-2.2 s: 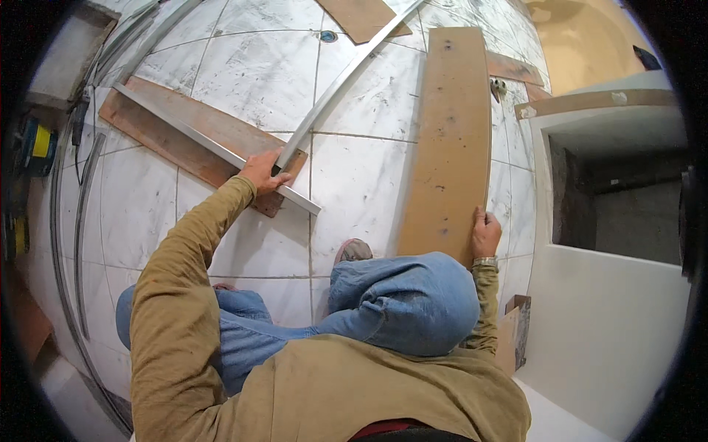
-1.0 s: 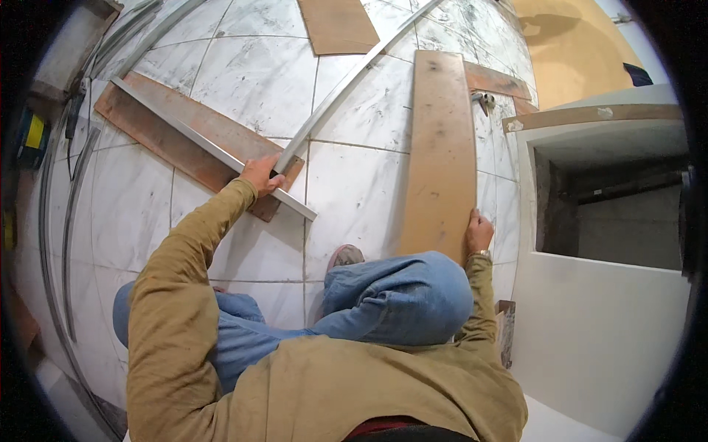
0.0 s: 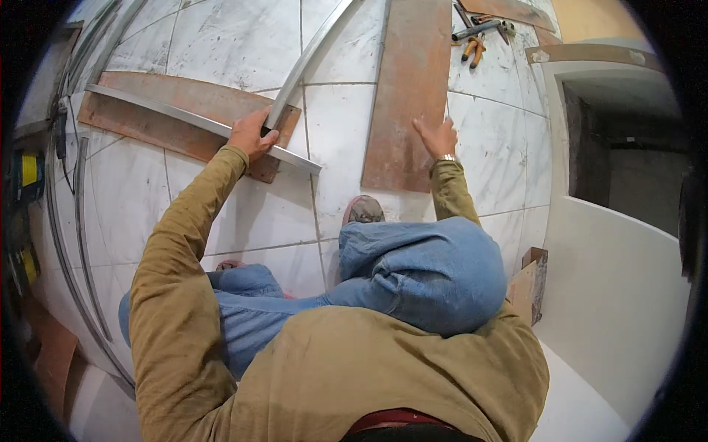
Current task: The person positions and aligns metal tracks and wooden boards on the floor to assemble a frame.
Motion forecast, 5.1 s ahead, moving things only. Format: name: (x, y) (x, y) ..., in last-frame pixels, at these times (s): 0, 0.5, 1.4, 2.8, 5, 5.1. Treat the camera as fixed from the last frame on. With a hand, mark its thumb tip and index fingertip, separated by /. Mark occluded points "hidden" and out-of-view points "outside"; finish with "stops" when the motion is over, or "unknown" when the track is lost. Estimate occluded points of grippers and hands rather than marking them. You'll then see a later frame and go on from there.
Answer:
long reddish-brown wooden board: (413, 77) (405, 62) (374, 83) (375, 74) (375, 47) (375, 47)
short metal track: (197, 120) (195, 113) (194, 125) (180, 126) (169, 108) (169, 108)
long metal track: (323, 31) (343, 12) (311, 53) outside outside outside
left hand: (275, 132)/(274, 108) (279, 130)/(276, 104) (265, 149)/(280, 107) (269, 185)/(281, 134) (347, 132)/(342, 115) (348, 137)/(344, 121)
right hand: (410, 123)/(442, 117) (418, 121)/(418, 121) (392, 122)/(398, 131) (372, 138)/(377, 148) (376, 24)/(374, 31) (377, 30)/(374, 37)

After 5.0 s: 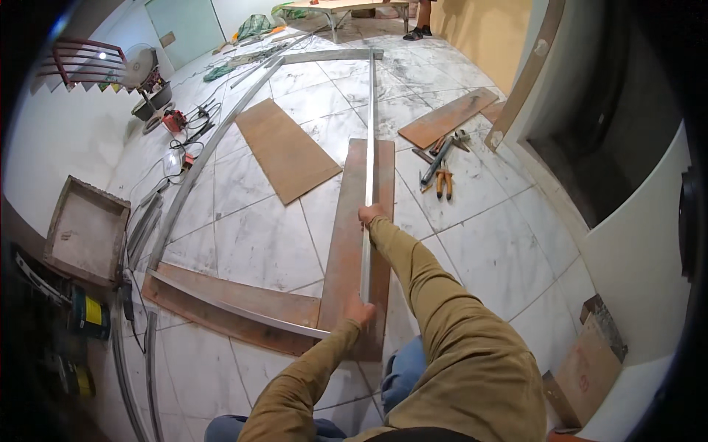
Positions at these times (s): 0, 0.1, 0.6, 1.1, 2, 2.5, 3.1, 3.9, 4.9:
short metal track: (227, 308) (227, 308) (227, 308) (242, 302) (256, 310) (255, 307) (257, 304) (264, 303) (245, 301)
long metal track: (371, 155) (371, 156) (372, 156) (382, 158) (357, 250) (352, 237) (351, 271) (349, 286) (349, 167)
left hand: (370, 305)/(363, 293) (372, 309)/(366, 297) (365, 309)/(356, 301) (288, 308)/(291, 295) (275, 320)/(283, 310) (274, 319)/(280, 306) (325, 322)/(331, 308) (340, 325)/(336, 312) (340, 330)/(335, 306)
right hand: (360, 208)/(361, 215) (363, 213)/(364, 220) (362, 219)/(369, 219) (386, 206)/(390, 195) (356, 262)/(366, 264) (346, 255)/(359, 255) (346, 260)/(358, 263) (353, 268)/(353, 264) (348, 303)/(352, 282)

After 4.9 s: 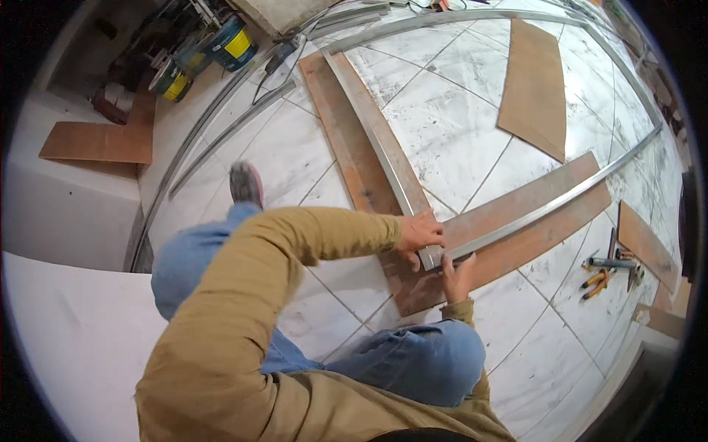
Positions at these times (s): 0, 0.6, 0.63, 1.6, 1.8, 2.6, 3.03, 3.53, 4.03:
short metal track: (382, 155) (391, 142) (395, 144) (376, 120) (376, 116) (414, 177) (406, 192) (378, 124) (375, 128)
long metal track: (590, 183) (570, 142) (573, 144) (573, 154) (574, 138) (584, 158) (588, 179) (582, 175) (535, 187)
left hand: (416, 262)/(438, 243) (321, 90)/(319, 83) (324, 86)/(321, 78) (328, 60)/(333, 51) (331, 59)/(333, 55) (344, 36)/(347, 38) (353, 49)/(356, 46) (339, 51)/(337, 51) (337, 54)/(339, 56)
right hand: (447, 254)/(470, 244) (418, 273)/(453, 258) (416, 275)/(454, 259) (437, 293)/(462, 287) (439, 292)/(465, 288) (441, 308)/(465, 303) (443, 315)/(465, 313) (447, 302)/(471, 300) (435, 270)/(448, 261)

